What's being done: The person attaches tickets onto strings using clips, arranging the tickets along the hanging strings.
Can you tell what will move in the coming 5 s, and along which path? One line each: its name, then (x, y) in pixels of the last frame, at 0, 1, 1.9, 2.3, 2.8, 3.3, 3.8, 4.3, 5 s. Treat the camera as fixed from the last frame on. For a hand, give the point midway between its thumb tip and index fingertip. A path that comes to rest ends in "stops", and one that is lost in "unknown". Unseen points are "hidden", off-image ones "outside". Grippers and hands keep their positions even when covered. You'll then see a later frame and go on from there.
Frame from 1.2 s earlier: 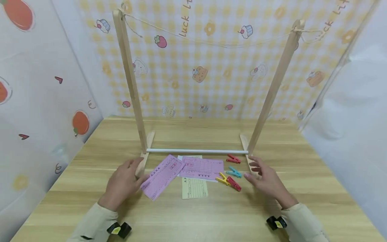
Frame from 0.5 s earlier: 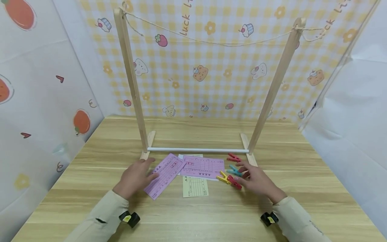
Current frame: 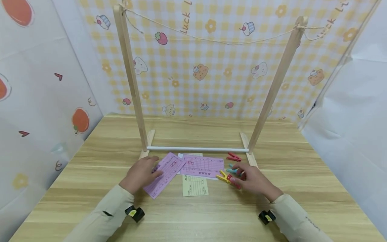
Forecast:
pink paper ticket: (164, 175) (165, 174) (165, 173) (163, 172) (165, 169) (165, 163) (165, 156) (167, 150) (169, 140)
red plastic clip: (232, 179) (231, 183) (232, 181) (232, 176) (230, 171) (229, 165) (226, 160) (223, 156) (220, 147)
left hand: (157, 168) (158, 174) (158, 169) (158, 164) (159, 159) (157, 155) (157, 149) (159, 145) (159, 135)
right hand: (230, 176) (229, 184) (228, 183) (229, 180) (229, 176) (228, 172) (224, 167) (220, 162) (217, 153)

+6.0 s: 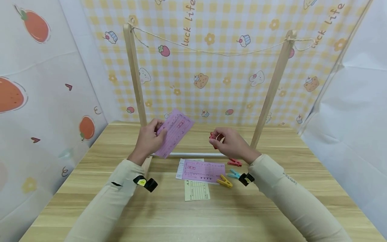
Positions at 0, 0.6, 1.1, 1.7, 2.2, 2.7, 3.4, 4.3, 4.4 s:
pink paper ticket: (173, 133) (174, 124) (175, 117) (175, 106) (175, 100) (175, 93) (172, 86) (165, 79) (165, 78)
red plastic clip: (213, 137) (209, 133) (207, 129) (206, 121) (204, 114) (202, 106) (197, 92) (192, 73) (192, 72)
left hand: (162, 128) (163, 117) (164, 111) (163, 106) (161, 99) (161, 93) (156, 86) (150, 78) (150, 77)
right hand: (209, 143) (205, 135) (202, 130) (201, 123) (199, 115) (197, 104) (192, 91) (188, 63) (187, 60)

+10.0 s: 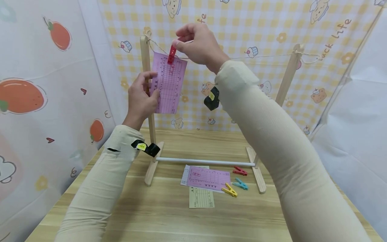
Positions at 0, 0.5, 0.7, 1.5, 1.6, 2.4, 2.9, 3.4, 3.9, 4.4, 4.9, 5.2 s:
left hand: (154, 80) (155, 82) (156, 82) (154, 84) (152, 85) (149, 106) (155, 121) (167, 134) (179, 145) (185, 155) (189, 160) (193, 164)
right hand: (171, 38) (180, 37) (189, 40) (213, 65) (215, 69) (228, 95) (230, 114) (230, 132) (231, 146) (227, 162) (225, 174) (224, 178)

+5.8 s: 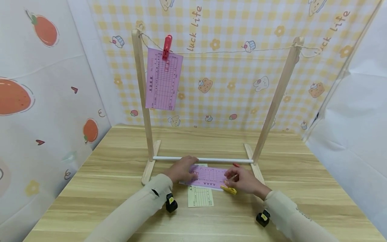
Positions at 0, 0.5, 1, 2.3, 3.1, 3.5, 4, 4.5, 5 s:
pink paper ticket: (206, 177) (206, 178) (204, 176) (205, 179) (201, 182) (200, 190) (198, 196) (201, 182) (199, 177)
white paper ticket: (212, 189) (210, 189) (204, 189) (204, 192) (215, 189) (219, 177) (210, 189) stops
pale yellow paper ticket: (200, 196) (201, 198) (202, 199) (205, 204) (205, 204) (206, 206) (209, 213) (208, 209) (208, 209)
left hand: (196, 171) (195, 179) (197, 175) (192, 171) (186, 177) (184, 183) (186, 188) (188, 180) (189, 176)
right hand: (224, 182) (226, 187) (226, 190) (227, 189) (227, 187) stops

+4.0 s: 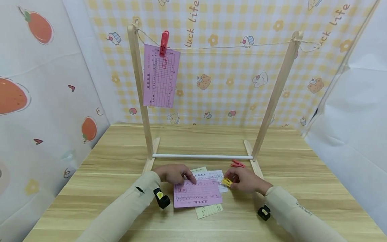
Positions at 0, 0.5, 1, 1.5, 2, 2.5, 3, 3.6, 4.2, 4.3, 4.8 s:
pink paper ticket: (198, 193) (200, 179) (198, 174) (198, 166) (199, 161) (200, 155) (202, 149) (202, 143) (202, 137) (202, 136) (201, 134)
yellow plastic clip: (227, 182) (227, 182) (228, 180) (228, 176) (227, 174) (226, 170) (226, 164) (226, 156) (226, 150) (226, 148) (225, 144)
left hand: (186, 186) (187, 177) (188, 173) (188, 167) (190, 163) (190, 156) (191, 151) (191, 147) (192, 141) stops
right hand: (226, 184) (226, 183) (227, 182) (227, 181) (227, 179) (226, 175) (225, 171) (225, 162) (224, 153) (224, 152) (222, 147)

